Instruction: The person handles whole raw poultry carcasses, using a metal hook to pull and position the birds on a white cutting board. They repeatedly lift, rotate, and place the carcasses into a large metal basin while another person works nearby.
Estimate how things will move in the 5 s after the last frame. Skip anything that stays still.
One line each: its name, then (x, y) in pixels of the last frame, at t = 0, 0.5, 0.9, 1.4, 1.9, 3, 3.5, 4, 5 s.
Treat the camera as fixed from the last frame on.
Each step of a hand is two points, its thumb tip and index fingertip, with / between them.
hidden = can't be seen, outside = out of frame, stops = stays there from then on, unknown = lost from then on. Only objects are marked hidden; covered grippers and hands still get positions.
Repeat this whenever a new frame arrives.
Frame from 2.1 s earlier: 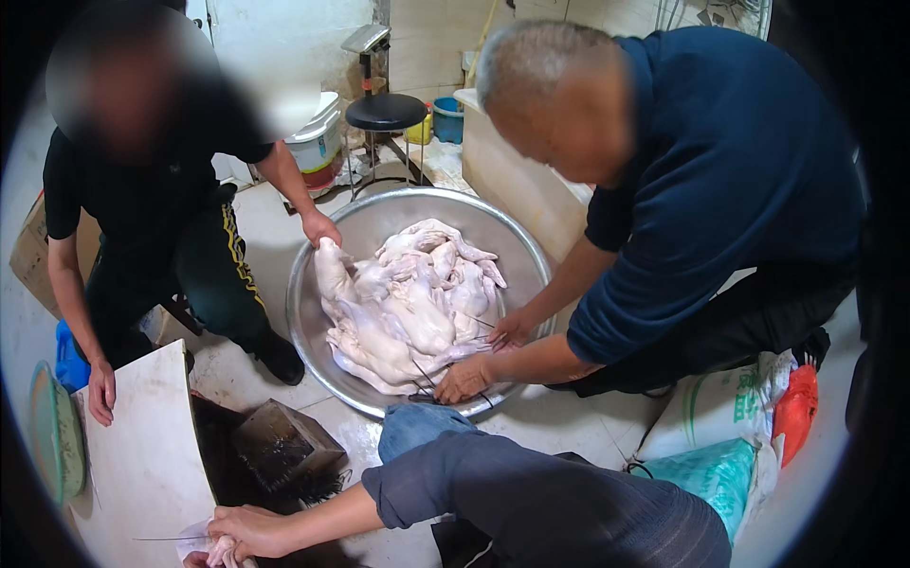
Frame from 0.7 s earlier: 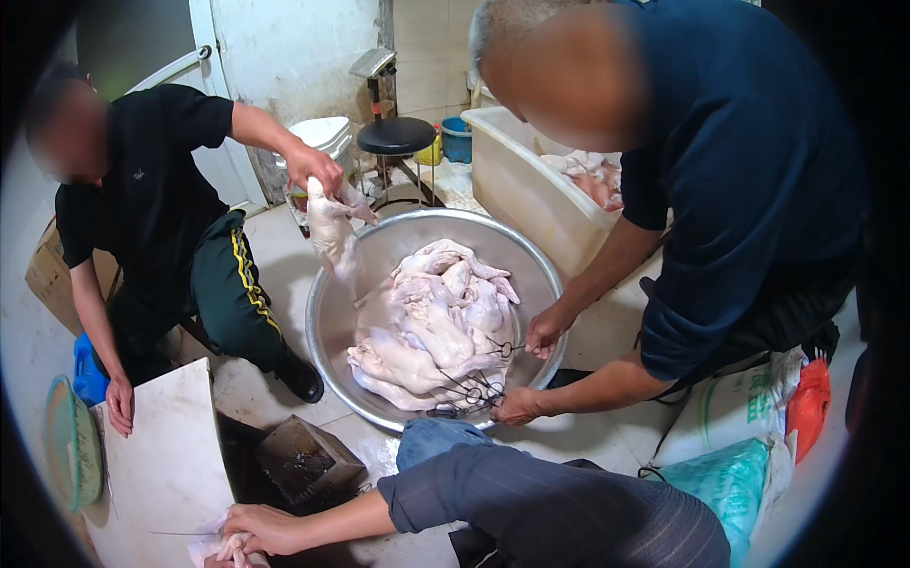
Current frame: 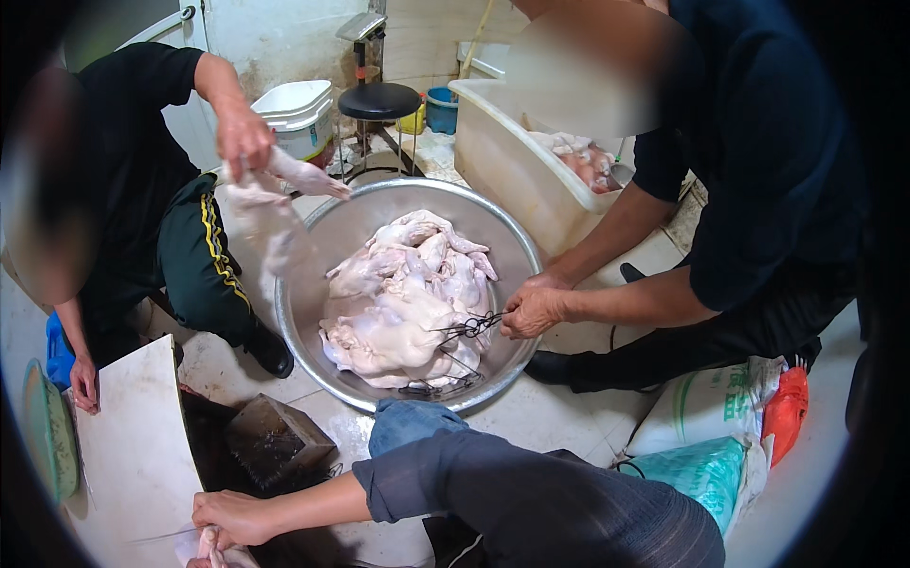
plucked raw duck: (210, 551) (200, 544) (183, 531) (180, 524) (183, 524) outside outside outside outside
thin metal skewer: (164, 535) (187, 522) (207, 510) hidden hidden (208, 519) (203, 523) (202, 516) (203, 503)
left hand: (224, 563)/(221, 562) (193, 545)/(192, 549) (177, 545)/(179, 551) (180, 547)/(176, 544) (181, 547)/(171, 537) (183, 555)/(177, 547) (198, 560)/(185, 546) (199, 564)/(194, 553) (189, 559)/(184, 549)
right hand: (226, 548)/(210, 528) (199, 523)/(196, 514) (227, 499)/(227, 493) (212, 514)/(212, 511) (215, 517)/(214, 515) (218, 509)/(214, 504) (218, 512)/(213, 507) (220, 531)/(216, 529) (214, 501)/(213, 498)

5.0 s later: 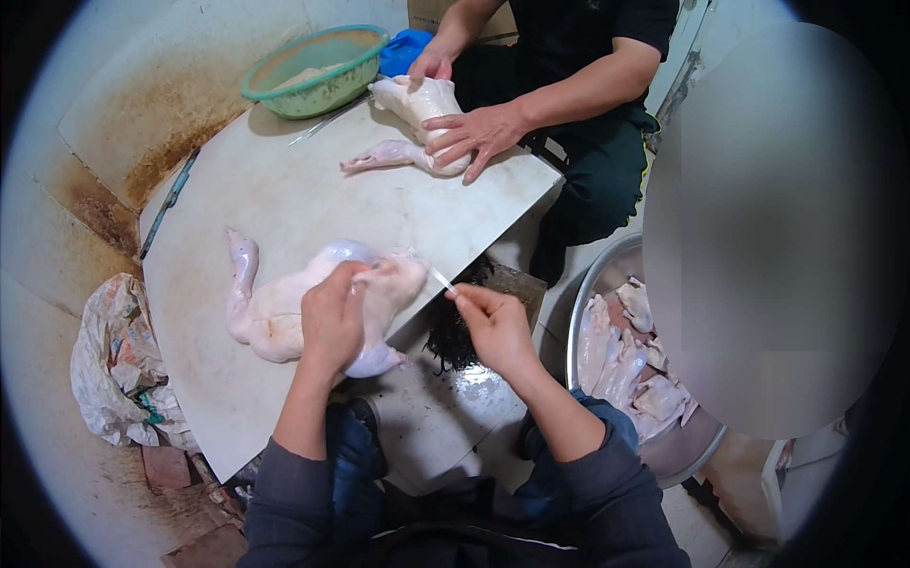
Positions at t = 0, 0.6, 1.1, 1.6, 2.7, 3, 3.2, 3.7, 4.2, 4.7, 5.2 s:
plucked raw duck: (316, 307) (313, 311) (314, 309) (323, 312) (394, 301) (396, 257) (403, 255) (384, 259) (384, 268) (377, 272) (353, 283)
thin metal skewer: (442, 281) (430, 300) (428, 291) (430, 340) hidden hidden hidden hidden hidden (409, 312) (413, 298)
left hand: (361, 286)/(367, 276) (361, 281)/(365, 272) (362, 288)/(370, 275) (375, 310)/(387, 297) (396, 299)/(378, 276) (370, 298)/(378, 280) (368, 296)/(366, 274) (360, 296)/(358, 277) (348, 279)/(345, 267) (352, 255)/(332, 255) (368, 283)/(358, 272)
right hand: (458, 295)/(453, 289) (466, 316)/(460, 311) (458, 312)/(451, 303) (448, 338)/(440, 331) (424, 310)/(421, 313) (421, 301)/(420, 300) (419, 299)/(418, 295) (413, 325)/(409, 318) (442, 326)/(438, 324) (430, 333)/(419, 326) (427, 306)/(407, 301)

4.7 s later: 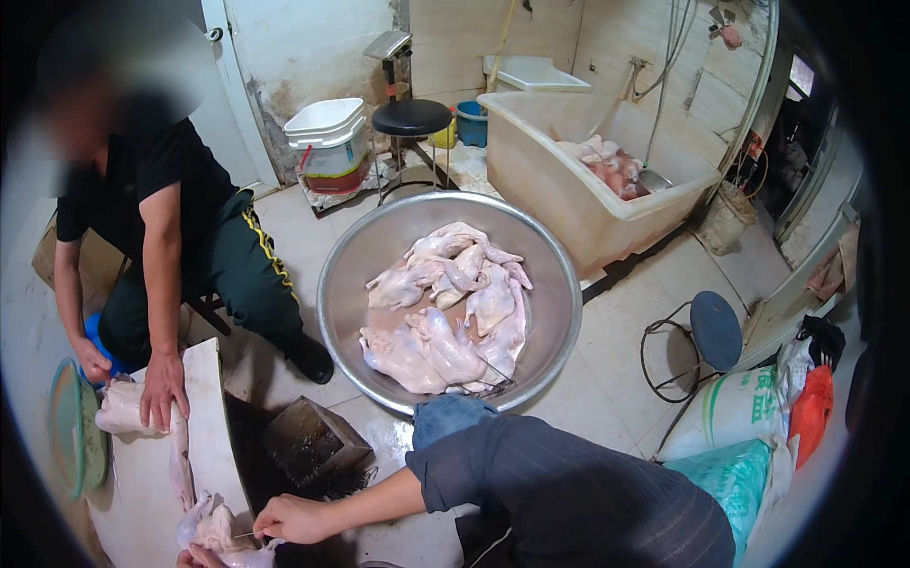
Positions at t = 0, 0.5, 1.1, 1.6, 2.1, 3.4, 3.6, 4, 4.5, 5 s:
plucked raw duck: (216, 531) (201, 559) outside outside outside (205, 553) (207, 557) (194, 561) outside outside
thin metal skewer: (245, 535) (237, 526) (261, 527) (276, 536) (270, 530) hidden hidden hidden hidden hidden
left hand: (195, 541)/(194, 549) (218, 544)/(210, 544) (207, 551)/(200, 548) (210, 542)/(205, 545) (222, 565)/(212, 561) (234, 529)/(199, 514) (236, 532)/(205, 517) (218, 532)/(215, 523) outside outside/(193, 563)
right hand: (267, 531)/(261, 534) (245, 523)/(239, 530) (270, 516)/(266, 523) (288, 530)/(282, 532) (282, 525)/(273, 529) (244, 519)/(249, 515) (227, 514)/(230, 502) (251, 560)/(222, 533) (338, 476)/(335, 465) (292, 441)/(309, 448)

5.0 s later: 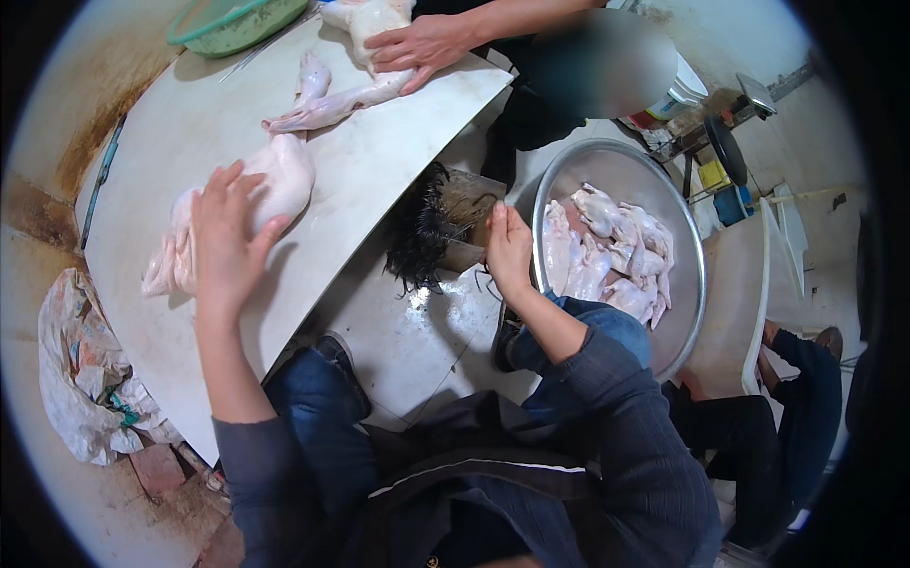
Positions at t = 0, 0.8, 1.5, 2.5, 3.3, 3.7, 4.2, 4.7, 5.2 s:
plucked raw duck: (242, 206) (299, 219) (258, 215) (226, 230) (305, 188) (282, 196) (271, 188) (292, 209) (297, 222)
black metal double hook: (485, 248) (394, 211) (436, 167) (374, 236) (376, 245) (371, 262) (397, 267) (386, 271) (405, 257)
left hand: (276, 225)/(257, 179) (398, 247)/(439, 213) (222, 252)/(232, 168) (228, 179)/(219, 181) (302, 172)/(273, 164) (287, 225)/(262, 186) (350, 221)/(350, 160) (240, 220)/(224, 179) (358, 232)/(355, 201)
right hand: (496, 204)/(490, 224) (406, 283)/(410, 272) (433, 210)/(406, 254) (393, 265)/(384, 274) (363, 263)/(357, 270) (361, 284)/(364, 291) (386, 249)/(364, 257) (386, 283)/(384, 304) (407, 269)/(412, 296)

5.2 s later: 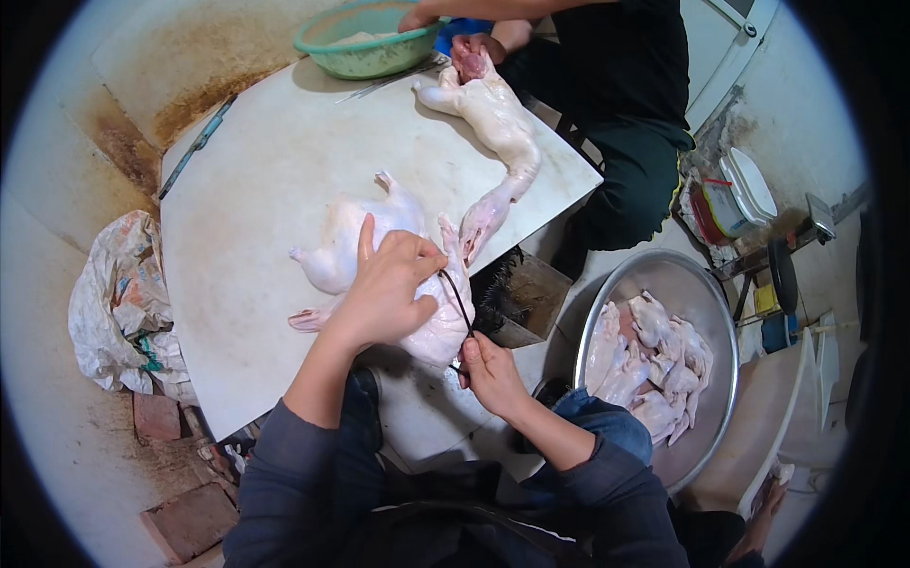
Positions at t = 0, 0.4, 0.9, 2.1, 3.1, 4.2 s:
plucked raw duck: (387, 273) (391, 275) (459, 306) (647, 372) (647, 390) (647, 390)
black metal double hook: (466, 327) (461, 382) (442, 351) (608, 410) (600, 436) hidden
left hand: (434, 295)/(439, 267) (449, 307)/(443, 272) (320, 217)/(323, 206) (339, 255)/(336, 241) (338, 262)/(334, 243) (362, 268)/(355, 245)
right hand: (465, 339)/(461, 362) (452, 340)/(434, 386) (429, 361)/(421, 385) (598, 421)/(600, 416) (594, 452)/(603, 447) (567, 305)/(571, 298)

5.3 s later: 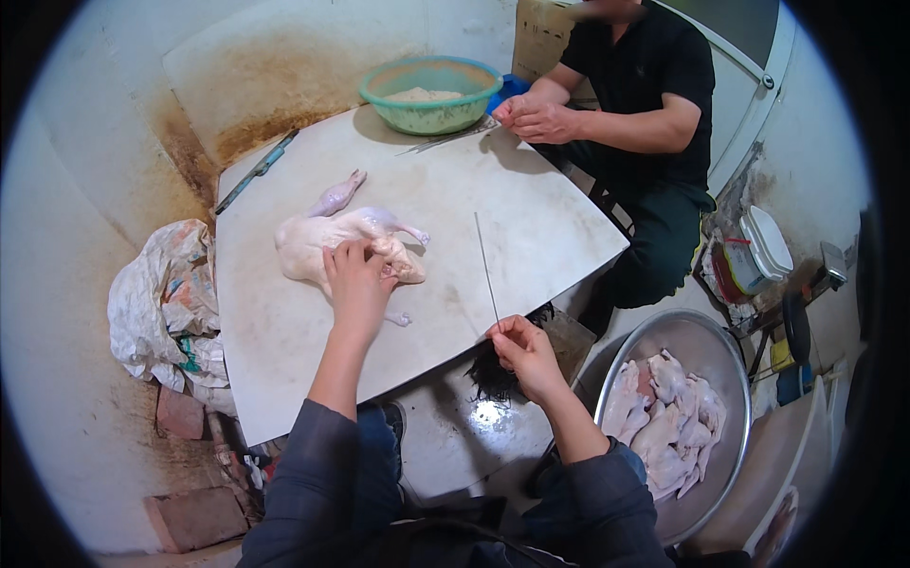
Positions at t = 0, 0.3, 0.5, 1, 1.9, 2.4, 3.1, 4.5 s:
plucked raw duck: (338, 253) (372, 279) (410, 299) (422, 315) (414, 305) (410, 300) (411, 304) (423, 303)
thin metal skewer: (486, 270) (484, 284) hidden hidden (545, 260) (550, 333) (512, 315) (511, 307)
left hand: (390, 279)/(385, 262) (444, 304)/(435, 300) (486, 332)/(483, 322) (432, 305)/(445, 295) (484, 328)/(491, 315) (475, 296)/(480, 282) (462, 305)/(478, 298) (477, 322)/(477, 310)
right hand: (491, 334)/(490, 332) (468, 349)/(480, 317) (468, 350)/(488, 317) (490, 343)/(486, 339) (511, 333)/(512, 310) (588, 349)/(583, 342) (526, 334)/(518, 326) (526, 334)/(527, 349)

